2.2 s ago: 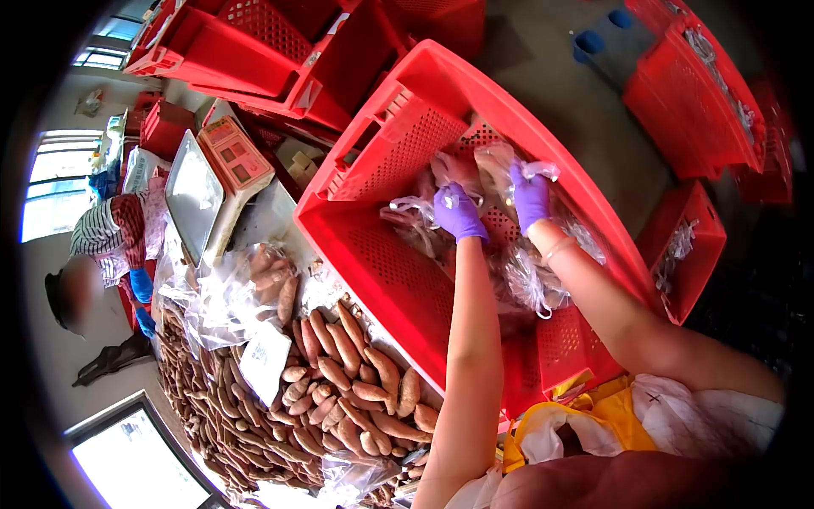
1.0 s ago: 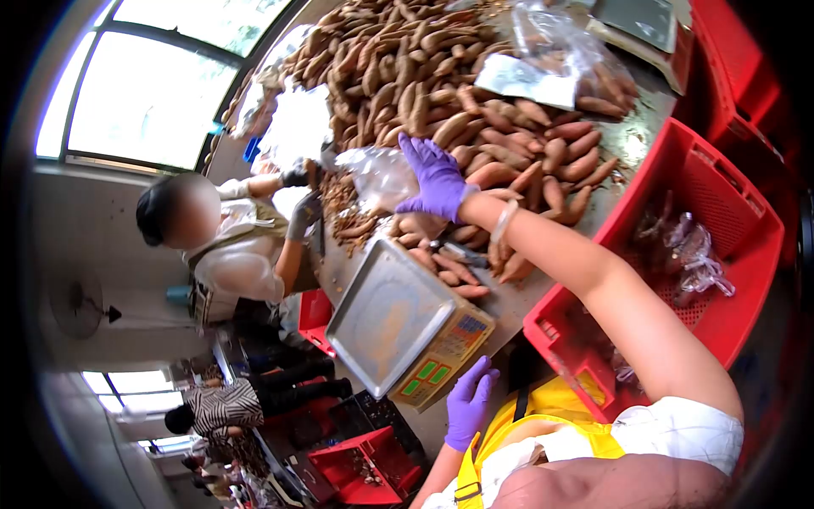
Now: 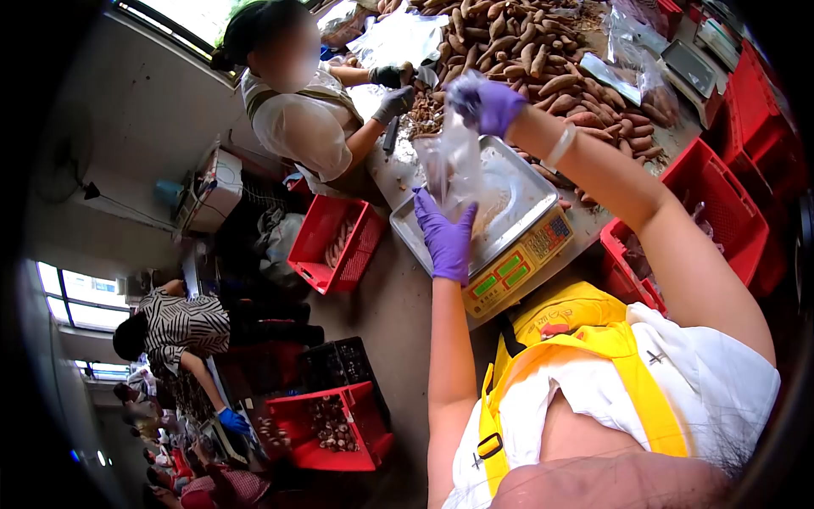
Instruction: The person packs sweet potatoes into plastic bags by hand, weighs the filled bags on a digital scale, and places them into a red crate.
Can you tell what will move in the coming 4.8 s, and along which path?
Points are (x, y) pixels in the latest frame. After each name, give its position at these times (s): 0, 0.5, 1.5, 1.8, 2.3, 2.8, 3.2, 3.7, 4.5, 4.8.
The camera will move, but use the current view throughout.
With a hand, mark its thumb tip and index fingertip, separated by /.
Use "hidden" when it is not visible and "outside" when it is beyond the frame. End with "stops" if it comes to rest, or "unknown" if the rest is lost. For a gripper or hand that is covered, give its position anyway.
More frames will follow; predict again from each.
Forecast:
open clear plastic bag of sweet potatoes: (455, 165) (480, 212) (469, 205) (476, 228) (458, 246) (467, 226) (471, 246) (472, 228) (481, 220) (490, 212)
left hand: (471, 208)/(419, 190) (463, 255)/(443, 227) (409, 186)/(405, 174) (432, 246)/(409, 206) (415, 271)/(410, 245) (426, 268)/(429, 237) (409, 287)/(417, 263) (424, 250)/(431, 226) (445, 193)/(447, 181) (454, 189)/(448, 188)
right hand: (456, 87)/(451, 89) (537, 172)/(529, 157) (545, 157)/(535, 163) (537, 177)/(530, 161) (463, 254)/(438, 240) (439, 281)/(434, 275) (462, 264)/(462, 251) (433, 289)/(423, 277) (522, 201)/(504, 205) (551, 100)/(542, 84)

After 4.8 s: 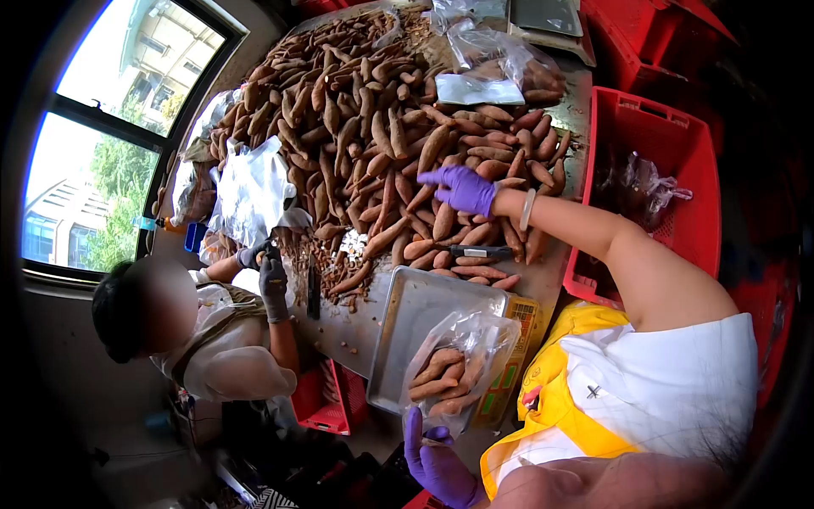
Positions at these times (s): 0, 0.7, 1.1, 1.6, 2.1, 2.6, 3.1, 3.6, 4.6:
open clear plastic bag of sweet potatoes: (454, 369) (425, 405) (437, 408) (434, 418) (455, 395) (452, 403) (461, 443) (461, 404) (456, 388)
plump tan sweet potato: (432, 150) (437, 402) hidden hidden hidden hidden hidden hidden hidden
left hand: (424, 451)/(410, 417) (386, 462)/(379, 424) (419, 453)/(381, 444) (460, 437)/(382, 471) (428, 449)/(426, 442) (442, 420)/(391, 440) (404, 459)/(381, 443) (415, 410)/(402, 407) (445, 388)/(434, 385)
right hand: (438, 192)/(418, 178) (459, 390)/(426, 384) (451, 357)/(436, 355) (460, 397)/(444, 399) (512, 372)/(495, 361) (500, 362)/(494, 361) (437, 432)/(399, 440) (446, 387)/(440, 392) (447, 374)/(433, 363)

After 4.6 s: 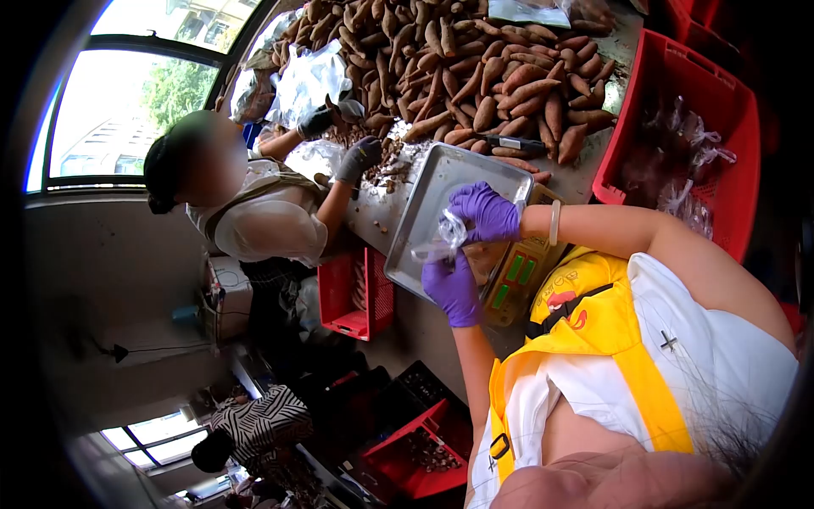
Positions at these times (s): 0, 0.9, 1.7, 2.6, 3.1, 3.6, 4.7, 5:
open clear plastic bag of sweet potatoes: (468, 252) (438, 229) (437, 241) (440, 249) (412, 246) (443, 236) (468, 212) (466, 215)
plump tan sweet potato: hidden hidden hidden (441, 244) (418, 237) (446, 220) hidden hidden
left hand: (457, 249)/(447, 245) (415, 272)/(413, 251) (395, 303)/(383, 281) (389, 283)/(372, 268) (386, 280)/(367, 267) (431, 241)/(424, 226) (465, 233)/(460, 218) (475, 222)/(470, 211)
right hand: (461, 234)/(449, 220) (453, 264)/(440, 266) (436, 261)/(422, 273) (440, 233)/(442, 228) (419, 218)/(432, 219) (468, 203)/(474, 214) (547, 52)/(542, 34) (505, 40)/(501, 33)

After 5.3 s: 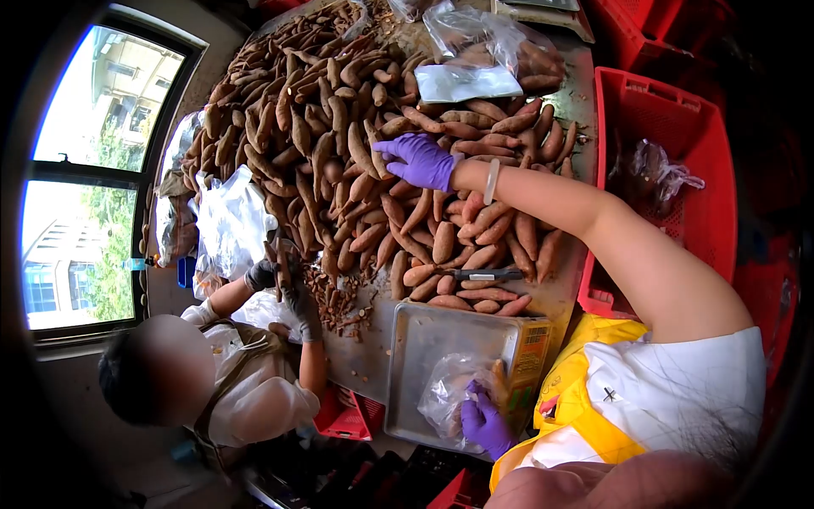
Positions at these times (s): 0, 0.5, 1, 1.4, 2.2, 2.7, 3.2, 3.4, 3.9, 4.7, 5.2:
open clear plastic bag of sweet potatoes: (460, 394) (459, 392) (457, 393) (457, 392) (453, 393) (455, 392) (458, 392) (465, 391) (457, 417) (445, 479) outside
small reddish sweet potato: hidden hidden hidden hidden hidden hidden hidden (432, 331) (429, 353) (456, 353) (456, 353)
left hand: (477, 395)/(477, 388) (483, 395)/(480, 393) (480, 392)/(478, 391) (481, 392)/(482, 399) (470, 386)/(467, 386) (479, 390)/(465, 380) (481, 395)/(466, 389) (474, 410)/(459, 398) (430, 482)/(413, 460) outside outside
right hand: (388, 165)/(375, 150) (346, 198)/(330, 181) (354, 222)/(336, 207) (399, 215)/(391, 211) (486, 295)/(464, 271) (494, 232)/(474, 206) (472, 207)/(456, 180) (485, 214)/(466, 200) (449, 342)/(431, 340) (452, 334)/(429, 310) (477, 309)/(461, 282)

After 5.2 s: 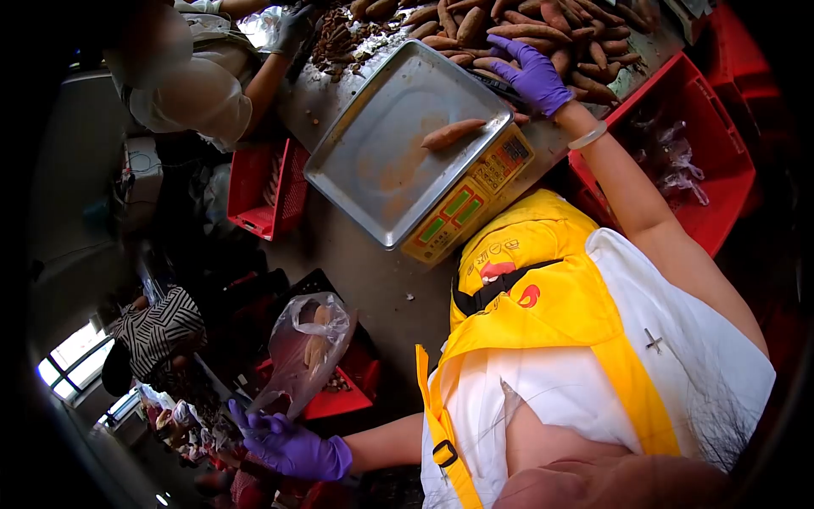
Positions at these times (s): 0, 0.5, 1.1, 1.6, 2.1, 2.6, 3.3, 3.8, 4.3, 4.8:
open clear plastic bag of sweet potatoes: (309, 346) (322, 360) (411, 144) (408, 172) (421, 152) (334, 380) (333, 373) (327, 381) (379, 172) (418, 133)
small reddish sweet potato: (453, 134) (443, 126) (532, 58) (395, 148) (408, 153) hidden hidden hidden hidden hidden
small tapered sweet potato: hidden hidden (439, 79) (439, 79) (439, 79) (439, 79) (307, 85) (246, 197) (405, 130) hidden
left hand: (246, 443)/(229, 408) (245, 452)/(231, 398) (342, 222)/(348, 189) (303, 273)/(316, 218) (348, 273)/(343, 237) (248, 484)/(221, 434) (288, 487)/(272, 449) (261, 485)/(243, 411) (268, 293)/(281, 235) (347, 211)/(331, 192)
right hand: (491, 64)/(491, 37) (460, 125)/(451, 100) (530, 81)/(523, 61) (426, 143)/(412, 128) (448, 76)/(443, 67) (457, 67)/(454, 59) (323, 136)/(296, 54) (237, 198)/(186, 182) (425, 127)/(419, 117) (484, 145)/(468, 132)

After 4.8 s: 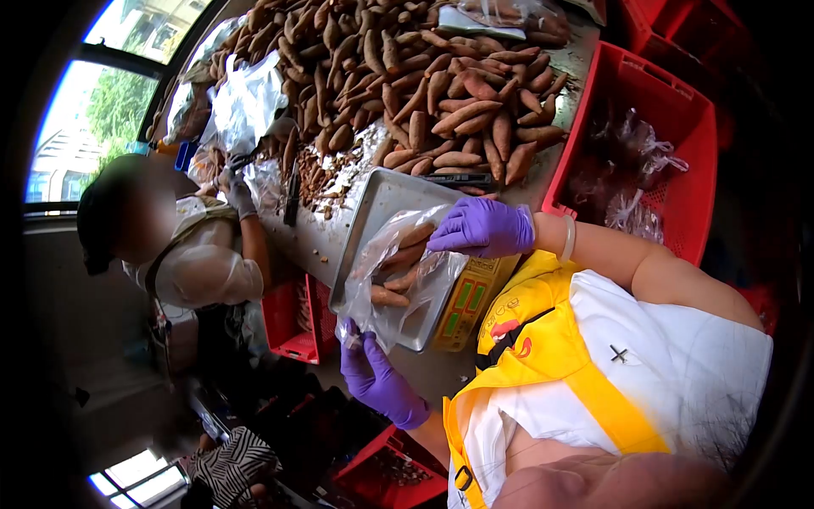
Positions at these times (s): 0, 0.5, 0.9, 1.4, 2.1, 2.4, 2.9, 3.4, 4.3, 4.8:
open clear plastic bag of sweet potatoes: (401, 267) (410, 256) (393, 248) (386, 283) (405, 282) (411, 256) (398, 289) (403, 290) (394, 297) (398, 304)
long slender sweet potato: (467, 116) (463, 116) (398, 119) (402, 293) (420, 305) (421, 306) (422, 306) (420, 313) hidden hidden
short brown sweet potato: hidden hidden hidden hidden hidden hidden (404, 285) (487, 193) (402, 306) (401, 290)
left hand: (369, 341)/(353, 330) (367, 336)/(366, 321) (331, 327)/(324, 295) (345, 340)/(326, 323) (379, 358)/(340, 349) (416, 282)/(362, 284) (363, 329)/(337, 321) (374, 351)/(337, 350) (363, 368)/(364, 347) (352, 390)/(349, 345)
right hand: (455, 253)/(437, 250) (482, 119)/(475, 110) (423, 121)/(413, 117) (409, 261)/(392, 249) (436, 273)/(433, 262) (449, 294)/(452, 280) (418, 287)/(411, 275) (462, 171)/(456, 131) (424, 301)/(420, 295) (415, 291)/(400, 279)

